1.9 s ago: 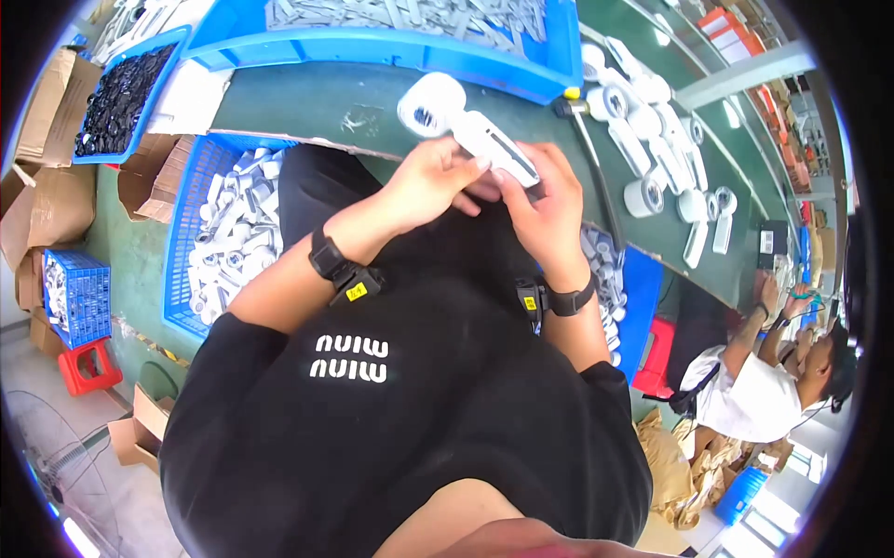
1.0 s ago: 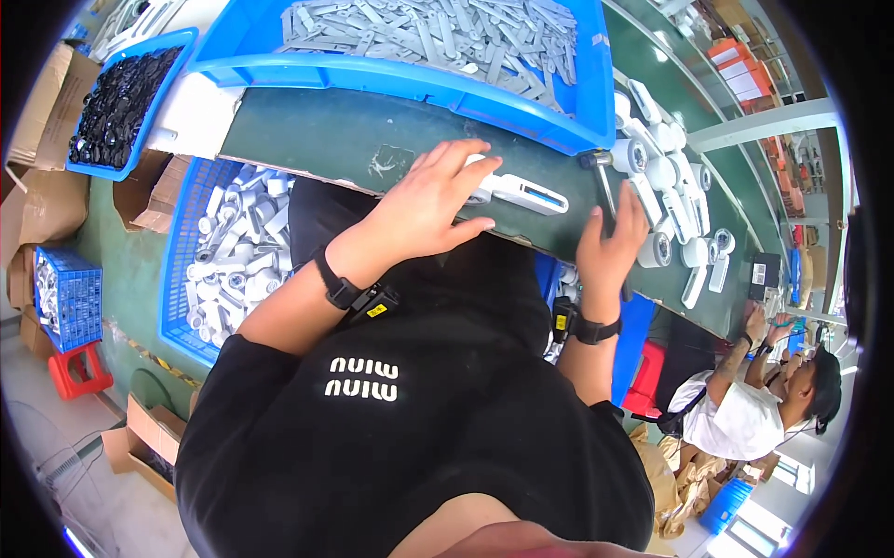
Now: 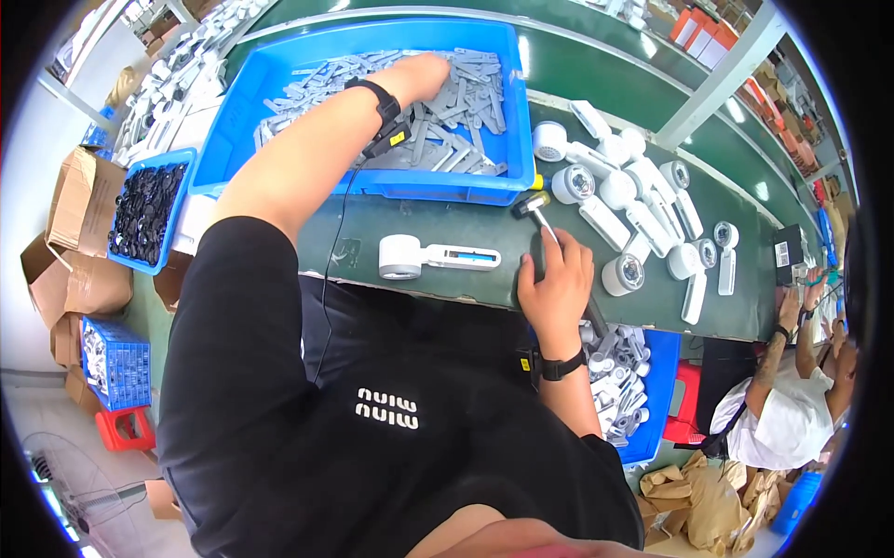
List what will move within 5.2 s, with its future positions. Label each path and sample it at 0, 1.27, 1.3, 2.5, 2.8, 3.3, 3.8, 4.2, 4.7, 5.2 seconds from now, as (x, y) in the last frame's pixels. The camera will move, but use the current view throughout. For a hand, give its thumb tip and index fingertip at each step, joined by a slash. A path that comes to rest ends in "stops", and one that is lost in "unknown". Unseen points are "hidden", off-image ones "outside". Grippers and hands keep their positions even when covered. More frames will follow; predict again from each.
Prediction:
white handheld fan body: (437, 257) (451, 262) (452, 261) (471, 258) (439, 249) (444, 251) (444, 251) (439, 253) (422, 237) (435, 245)
small mallet with yellow tip: (548, 230) (529, 259) (530, 258) (503, 252) (502, 253) (573, 284) (503, 289) (523, 292) (464, 285) (430, 289)
grey plastic cover strip: hidden (467, 253) (466, 251) (475, 252) (484, 252) (483, 253) (479, 255) (476, 275) (403, 249) (411, 250)
left hand: (426, 84)/(440, 78) (447, 273)/(445, 246) (446, 269)/(444, 241) (455, 260)/(447, 250) (466, 261)/(466, 252) (460, 258)/(462, 256) (466, 257)/(464, 255) (453, 268)/(476, 259) (408, 260)/(396, 225) (422, 260)/(402, 225)
right hand: (531, 259)/(547, 231) (508, 247)/(498, 237) (508, 246)/(499, 238) (495, 246)/(499, 245) (493, 245)/(499, 249) (569, 294)/(586, 251) (531, 296)/(522, 255) (535, 297)/(550, 250) (493, 297)/(482, 247) (468, 296)/(445, 252)

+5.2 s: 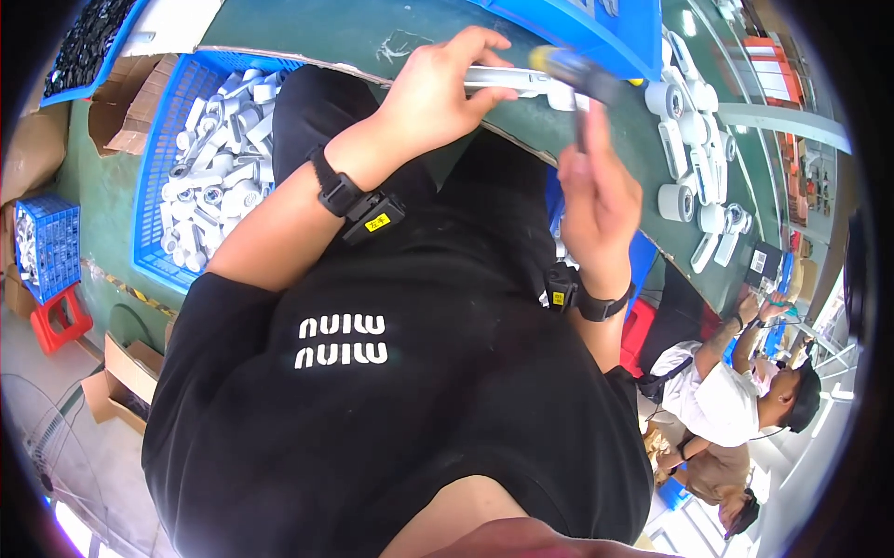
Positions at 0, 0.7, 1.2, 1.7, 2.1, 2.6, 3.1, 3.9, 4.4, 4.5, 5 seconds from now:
white handheld fan body: (528, 84) (527, 82) (533, 80) (529, 81) (531, 81) (537, 82) (528, 82) (354, 90) (191, 192) (200, 182) hidden
small mallet with yellow tip: (581, 131) (609, 151) (609, 116) (595, 130) (647, 144) (528, 126) (537, 131) (586, 132) (608, 133) (579, 115) (630, 136)
grey plastic cover strip: (500, 77) (499, 79) (515, 77) (511, 78) (508, 77) (482, 78) (483, 79) hidden hidden hidden hidden
white handheld fan body: (679, 197) (679, 197) (679, 197) (679, 197) (679, 197) (679, 197) (679, 197) (671, 193) (596, 140) (567, 124) (504, 89)
left hand: (509, 93)/(503, 45) (507, 99)/(502, 49) (506, 96)/(503, 75) (508, 96)/(502, 78) (506, 96)/(498, 72) (503, 97)/(483, 31) (486, 84)/outside (307, 76)/(320, 72) (196, 184)/(192, 187) (207, 177)/(200, 181) (319, 82)/(310, 51)
right hand: (580, 156)/(585, 98) (570, 172)/(583, 116) (611, 161)/(634, 116) (585, 159)/(599, 110) (613, 162)/(648, 118) (554, 152)/(558, 94) (523, 156)/(513, 101) (663, 198)/(695, 196) (570, 143)/(592, 120) (551, 136)/(574, 109) (590, 140)/(592, 118)

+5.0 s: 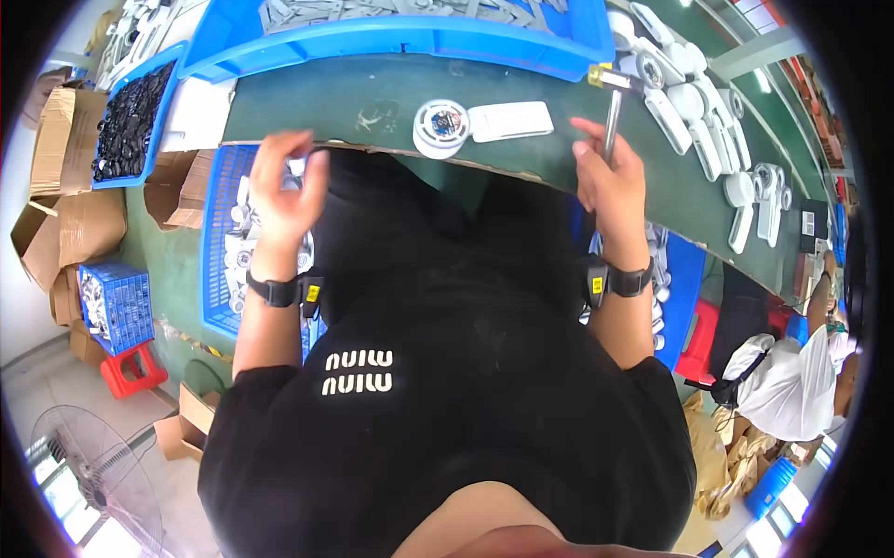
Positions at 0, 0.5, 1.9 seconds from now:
small mallet with yellow tip: (612, 128) (594, 134) (640, 130)
white handheld fan body: (479, 124) (491, 137) (535, 136)
left hand: (323, 159)/(307, 136) (454, 118)/(448, 92) (554, 91)/(588, 90)
right hand: (573, 147)/(571, 124) (557, 154)/(561, 121) (624, 129)/(592, 106)

